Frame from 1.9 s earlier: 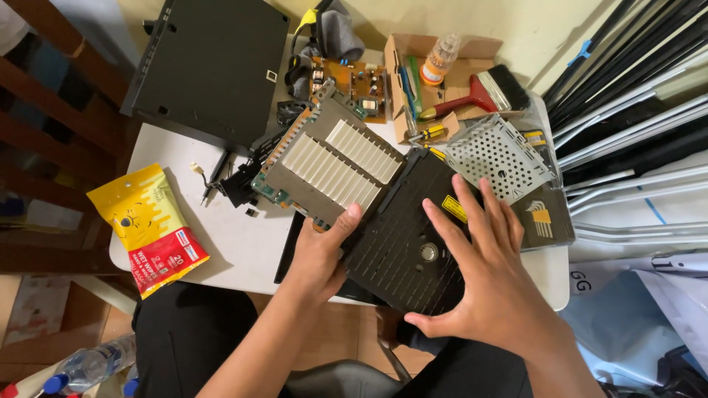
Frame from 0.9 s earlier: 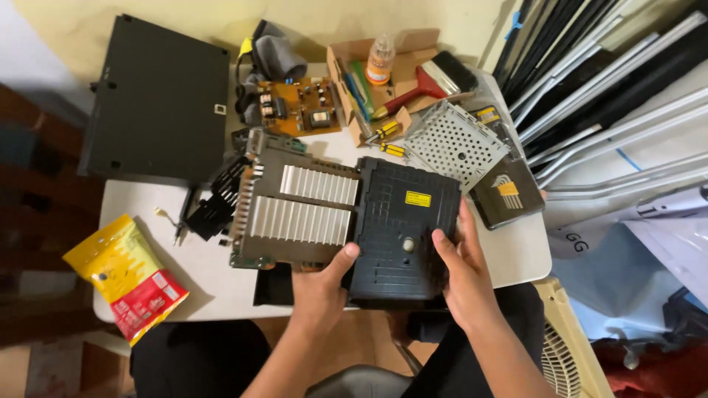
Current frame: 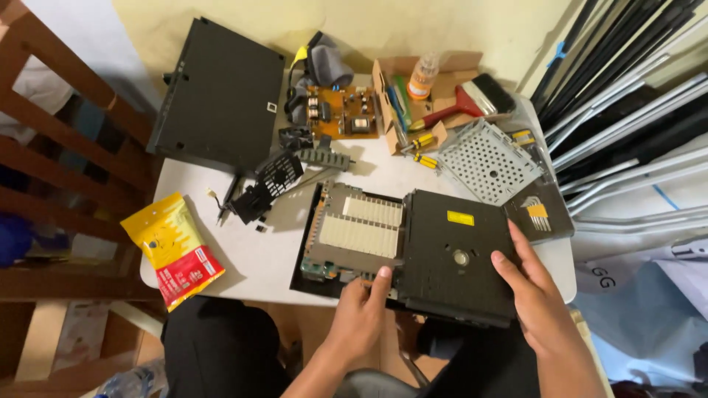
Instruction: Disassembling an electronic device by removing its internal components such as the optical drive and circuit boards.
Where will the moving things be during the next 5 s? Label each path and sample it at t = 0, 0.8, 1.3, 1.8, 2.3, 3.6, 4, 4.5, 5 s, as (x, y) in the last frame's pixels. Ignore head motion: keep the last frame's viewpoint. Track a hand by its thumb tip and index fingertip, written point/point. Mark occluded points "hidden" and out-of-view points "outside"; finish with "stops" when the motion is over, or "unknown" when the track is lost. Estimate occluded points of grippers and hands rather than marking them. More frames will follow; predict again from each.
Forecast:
optical drive and heatsink board assembly: (407, 249) (365, 248) (323, 258) (290, 257) (307, 265) (384, 242) (380, 244) (388, 242) (393, 244)
black tray-shaped casing with ribbon cable: (315, 282) (315, 282) (315, 282) (447, 245) (574, 163) (506, 132) stops
small clear bottle with orange label: (423, 77) (423, 77) (423, 77) (423, 77) (423, 77) (423, 77) (423, 77) (417, 58) (407, 58)
left hand: (388, 269)/(362, 309) (334, 278)/(328, 303) (287, 294)/(276, 311) (258, 307)/(252, 295) (281, 324)/(272, 304) (368, 263)/(383, 275) (366, 269)/(359, 285) (374, 270)/(366, 269) (378, 276)/(369, 274)
right hand: (498, 254)/(508, 221) (511, 245)/(515, 225) (485, 240)/(483, 240) (500, 238)/(508, 205) (628, 239)/(681, 228) (524, 194)/(570, 204) (529, 179)/(563, 169) (407, 73)/(419, 28) (404, 77)/(407, 29)

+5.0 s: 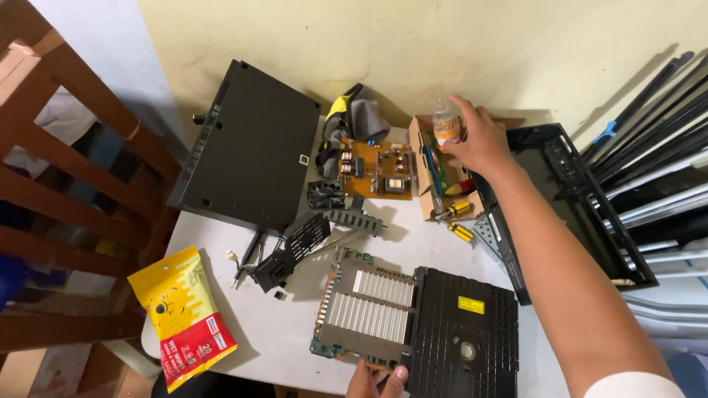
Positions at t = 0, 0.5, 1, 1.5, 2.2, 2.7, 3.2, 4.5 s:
black vented plastic bracket with wire: (291, 251) (291, 251) (291, 251) (291, 251) (310, 234) (407, 233) (430, 243) (410, 252)
left hand: (402, 360)/(388, 349) (402, 362)/(387, 350) (398, 355)/(395, 350) (338, 373)/(347, 365) (292, 264)/(285, 254) (381, 238)/(386, 223) (406, 251)/(411, 240) (234, 295)/(240, 273)
right hand: (444, 144)/(451, 97) (443, 143)/(461, 108) (436, 153)/(450, 117) (419, 329)/(410, 292) (427, 325)/(422, 297) (426, 333)/(412, 317) (427, 333)/(412, 317) (450, 317)/(449, 289)

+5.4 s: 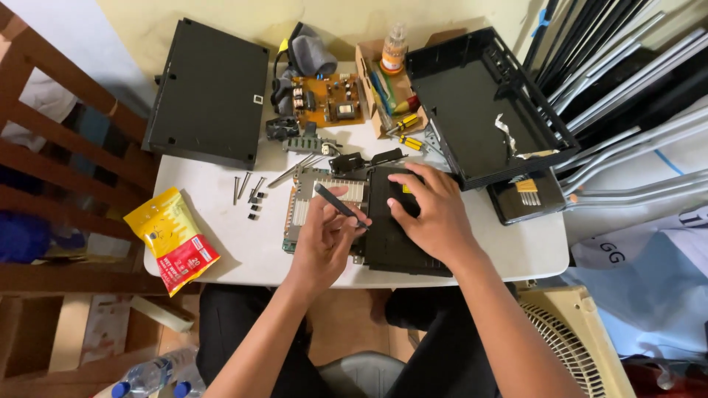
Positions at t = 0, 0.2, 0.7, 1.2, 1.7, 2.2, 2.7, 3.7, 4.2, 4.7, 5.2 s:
slim black precision screwdriver: (338, 205) (339, 203) (343, 208) (362, 215) (360, 216) (356, 213) (368, 207) (348, 195) (310, 187) (341, 200) (319, 206)
left hand: (352, 222)/(345, 187) (353, 224)/(348, 189) (358, 226)/(351, 195) (366, 224)/(374, 210) (365, 230)/(372, 214) (361, 228)/(368, 221) (365, 226)/(375, 220) (353, 209)/(359, 182) (319, 201)/(316, 177) (352, 215)/(348, 209) (336, 213)/(320, 194)
right hand: (392, 200)/(391, 179) (393, 201)/(390, 180) (391, 204)/(390, 180) (385, 196)/(386, 177) (385, 200)/(388, 180) (388, 203)/(388, 180) (384, 207)/(384, 183) (381, 226)/(370, 202) (381, 227)/(369, 201) (368, 267)/(364, 206) (365, 274)/(362, 213)

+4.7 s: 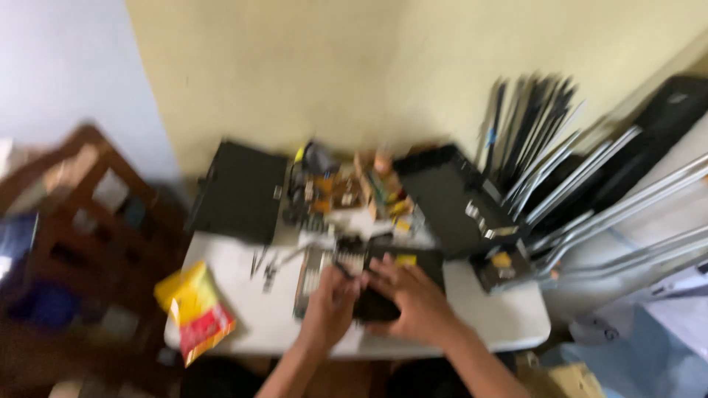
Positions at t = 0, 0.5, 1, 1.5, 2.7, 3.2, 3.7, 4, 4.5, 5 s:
slim black precision screwdriver: (345, 271) (327, 275) (330, 272) (332, 272) (336, 270) (377, 269) (372, 263) (369, 264) stops
left hand: (354, 284)/(351, 279) (341, 281)/(328, 265) (341, 279)/(333, 265) (342, 281)/(336, 265) (349, 279)/(344, 264) (374, 284)/(376, 280) (370, 283)/(374, 277) (370, 286)/(373, 278) (374, 282)/(377, 278) (377, 280)/(382, 275)
right hand: (369, 330)/(364, 276) (366, 337)/(362, 282) (366, 334)/(363, 283) (367, 334)/(366, 283) (366, 333)/(368, 285) (398, 278)/(385, 258) (362, 270)/(369, 250) (366, 266)/(370, 252) (365, 264)/(362, 250) (367, 265)/(364, 257)

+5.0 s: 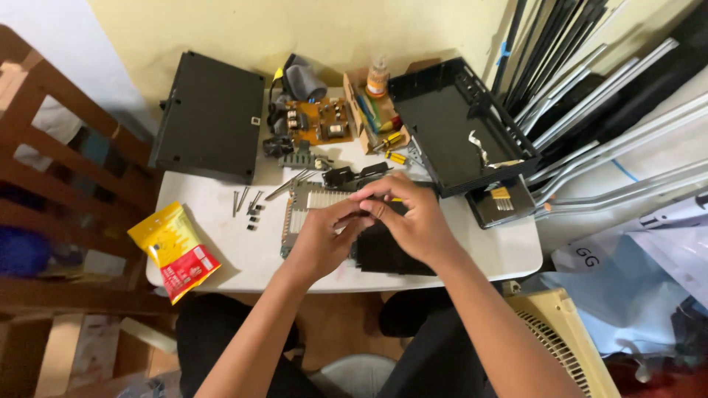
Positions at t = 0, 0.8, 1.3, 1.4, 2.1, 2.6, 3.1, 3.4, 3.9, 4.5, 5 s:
slim black precision screwdriver: (362, 208) (347, 215) (347, 217) (347, 217) (346, 219) (349, 217) (357, 209) (352, 204) (363, 197) (360, 198) (357, 197)
left hand: (370, 219)/(376, 215) (368, 225)/(371, 223) (357, 227)/(362, 223) (361, 220)/(366, 213) (356, 227)/(369, 224) (363, 225)/(365, 209) (380, 222)/(375, 209) (373, 220)/(355, 212) (371, 218)/(363, 207) (363, 216)/(377, 169) (365, 206)/(362, 179)
right hand: (359, 204)/(356, 195) (348, 210)/(348, 197) (345, 216)/(334, 205) (345, 210)/(334, 199) (336, 211)/(352, 207) (349, 213)/(346, 203) (358, 203)/(357, 199) (351, 215)/(353, 198) (379, 210)/(370, 179) (371, 237)/(373, 228) (366, 236)/(365, 229)

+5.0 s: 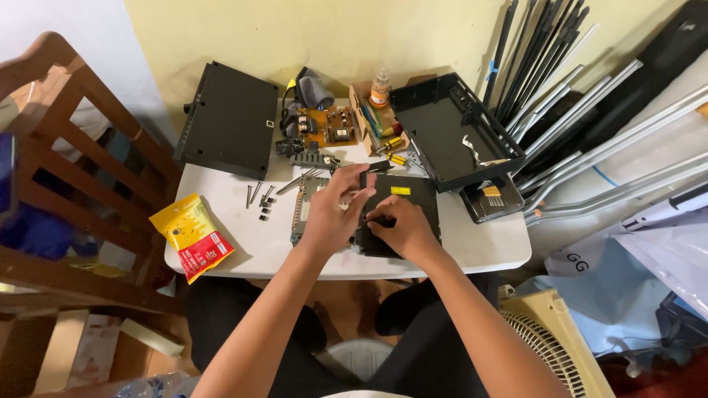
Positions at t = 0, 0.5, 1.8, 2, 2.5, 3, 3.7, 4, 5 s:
slim black precision screwdriver: (363, 186) (365, 185) (353, 180) (346, 179) (322, 194) (331, 193) (342, 203) (343, 212) (245, 228)
left hand: (370, 191)/(368, 166) (374, 186)/(378, 165) (368, 187)/(355, 165) (360, 182)/(348, 164) (326, 179)/(315, 165) (339, 181)/(326, 165) (354, 204)/(360, 196) (357, 217)/(363, 208) (258, 234)/(254, 236)
right hand: (369, 224)/(368, 219) (369, 225)/(369, 220) (371, 220)/(370, 219) (373, 216)/(369, 214) (367, 223)/(369, 221) (369, 226)/(369, 222) (369, 226)/(371, 220) (370, 216)/(370, 218) (389, 194)/(383, 188)

